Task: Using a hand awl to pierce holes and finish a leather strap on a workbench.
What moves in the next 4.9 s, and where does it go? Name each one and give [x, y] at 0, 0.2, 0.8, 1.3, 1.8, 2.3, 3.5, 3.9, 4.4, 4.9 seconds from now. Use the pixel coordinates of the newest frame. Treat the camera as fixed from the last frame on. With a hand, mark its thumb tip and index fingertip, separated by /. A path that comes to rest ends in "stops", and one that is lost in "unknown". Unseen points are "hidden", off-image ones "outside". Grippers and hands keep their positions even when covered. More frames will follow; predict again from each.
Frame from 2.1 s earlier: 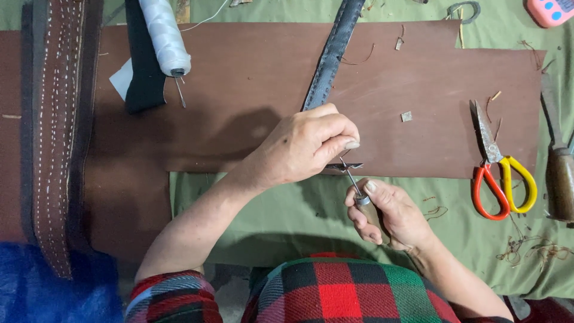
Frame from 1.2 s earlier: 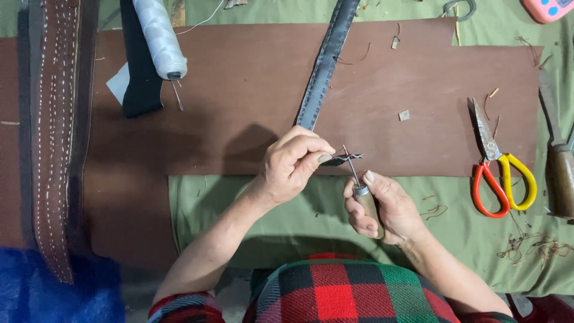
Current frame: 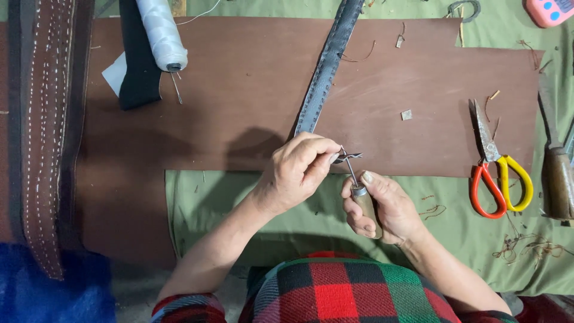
wooden-handled awl: [361, 197] [360, 196] [359, 193] [357, 188] [358, 184] [355, 158] [370, 177] [370, 176] hidden hidden
black leather strap: [317, 95] [316, 94] [314, 94] [315, 92] [316, 87] [318, 91] [320, 103] [320, 101] [330, 87] [332, 76]
left hand: [331, 151]/[338, 147] [329, 150]/[337, 149] [334, 152]/[340, 147] [332, 144]/[337, 139] [334, 146]/[335, 141] [337, 148]/[340, 152] [367, 167]/[366, 170] [333, 157]/[333, 157] [377, 168]/[380, 154] [369, 168]/[356, 155]
right hand: [366, 176]/[345, 195] [364, 175]/[343, 194] [364, 173]/[343, 190] [366, 175]/[345, 181] [368, 174]/[349, 182] [350, 166]/[353, 153] [371, 160]/[372, 168] [376, 153]/[375, 163] [382, 145]/[382, 148] [545, 44]/[565, 8]

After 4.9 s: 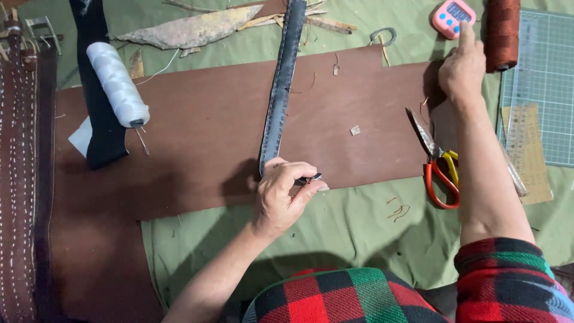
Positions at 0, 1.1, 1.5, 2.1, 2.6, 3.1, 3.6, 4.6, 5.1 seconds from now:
wooden-handled awl: hidden hidden [311, 188] [312, 200] [312, 205] [320, 207] [317, 207] [317, 218] [316, 214]
black leather strap: [277, 109] [269, 125] [263, 131] stops
left hand: [326, 183]/[311, 173] [302, 178]/[288, 166] [283, 178]/[280, 172] [276, 178]/[280, 176] [275, 177]/[281, 180] [280, 185]/[279, 188] [281, 186]/[284, 182] [267, 182]/[280, 180] [284, 188]/[284, 182]
right hand: [460, 51]/[466, 21] [293, 195]/[296, 176] [303, 200]/[302, 181] [317, 202]/[302, 205] [316, 207]/[302, 211] [319, 213]/[314, 210] [317, 204]/[308, 224] [318, 204]/[304, 222] [317, 203]/[304, 220]

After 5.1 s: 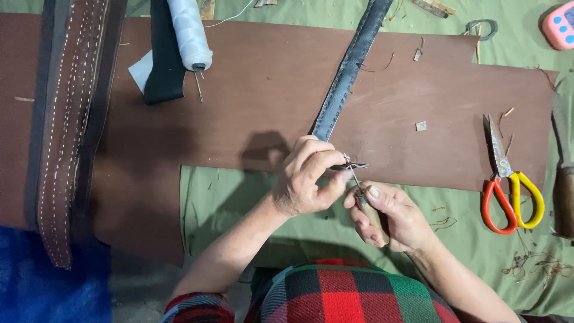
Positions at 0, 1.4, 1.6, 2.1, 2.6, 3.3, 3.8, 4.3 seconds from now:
wooden-handled awl: [365, 202] [363, 201] [365, 204] [366, 201] [366, 216] [370, 193] [380, 207] [377, 194]
black leather strap: [335, 100] [342, 103] [343, 107] [349, 104] stops
left hand: [343, 167]/[346, 159] [347, 177]/[342, 168] [348, 182]/[346, 168] [338, 178]/[347, 168] [339, 172]/[345, 162] [343, 164]/[343, 162] [342, 162]/[352, 157] [346, 157]/[360, 150]
right hand: [371, 190]/[350, 205] [367, 206]/[349, 207] [362, 210]/[350, 206] [366, 209]/[353, 198] [373, 207]/[354, 225] [365, 207]/[372, 191] [388, 195]/[364, 214] [372, 204]/[374, 188]

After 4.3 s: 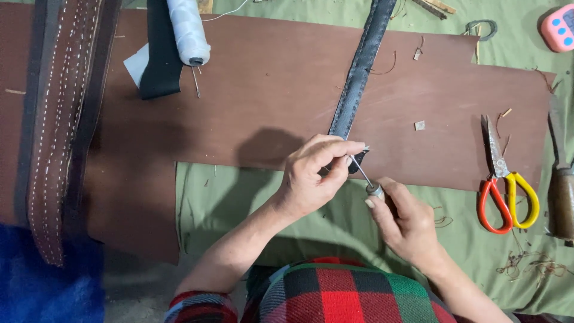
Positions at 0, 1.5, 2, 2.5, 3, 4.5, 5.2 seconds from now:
wooden-handled awl: [376, 191] [378, 192] [391, 201] [385, 196] [388, 195] [389, 204] [387, 195]
left hand: [347, 153]/[361, 147] [345, 150]/[351, 146] [358, 150]/[373, 146] [354, 151]/[371, 145] [354, 152]/[356, 145] [356, 145]/[361, 144] [356, 145]/[360, 144]
right hand: [371, 201]/[373, 185] [373, 201]/[374, 185] [398, 192]/[375, 204] [394, 199]/[374, 203] [395, 194]/[375, 202] [397, 194]/[372, 201] [394, 195]/[374, 188]

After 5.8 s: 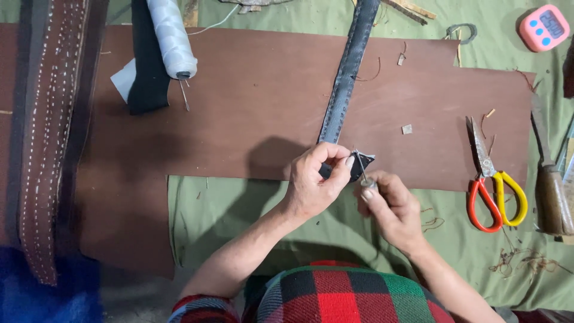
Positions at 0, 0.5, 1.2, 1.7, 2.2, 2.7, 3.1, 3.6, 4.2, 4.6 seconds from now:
wooden-handled awl: [369, 184] [386, 214] [410, 136] stops
black leather strap: [339, 101] [339, 101] [338, 99] [336, 99] [337, 99] [332, 101] [330, 104] [324, 105] [324, 110] [323, 109]
left hand: [347, 159]/[347, 158] [326, 140]/[326, 140] [347, 158]/[350, 154] [365, 156]/[368, 150] [367, 158]/[366, 150] [367, 162]/[369, 157] [366, 172]/[370, 168] [362, 176]/[366, 172] [357, 182]/[362, 180] [352, 166]/[354, 158]
right hand: [366, 192]/[361, 183] [393, 218]/[374, 210] [370, 163]/[365, 155] [386, 167]/[386, 162] [407, 162]/[403, 153] [376, 169]/[374, 163] [377, 162]/[376, 169] [403, 139]/[384, 149] [358, 168]/[360, 174] [409, 144]/[421, 136]

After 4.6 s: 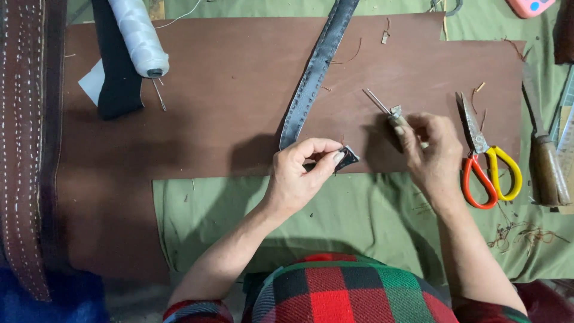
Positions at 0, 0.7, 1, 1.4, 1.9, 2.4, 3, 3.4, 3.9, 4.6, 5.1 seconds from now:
wooden-handled awl: [398, 123] [426, 148] [378, 149] [373, 147] [374, 147] hidden hidden hidden hidden hidden [391, 164]
black leather strap: [304, 99] [308, 94] [309, 94] [309, 94] [310, 93] [317, 90] [319, 90] [325, 86] [327, 87] [335, 74] [340, 75]
left hand: [339, 156]/[341, 148] [333, 150]/[336, 146] [340, 153]/[343, 149] [341, 156]/[345, 152] [345, 155]/[350, 152] [357, 156]/[363, 155] [368, 159]/[373, 158] [380, 157]/[385, 157] [383, 155]/[386, 156] [371, 133]/[373, 137] [366, 146]/[368, 148]
right hand: [398, 128]/[409, 118] [423, 161]/[412, 141] [371, 159]/[372, 139] [364, 156]/[367, 141] [364, 156]/[367, 143] [382, 153]/[376, 159] [382, 151]/[381, 160] [392, 147]/[389, 157] [396, 146]/[393, 154] [384, 147]/[369, 130] [386, 174]/[376, 160]

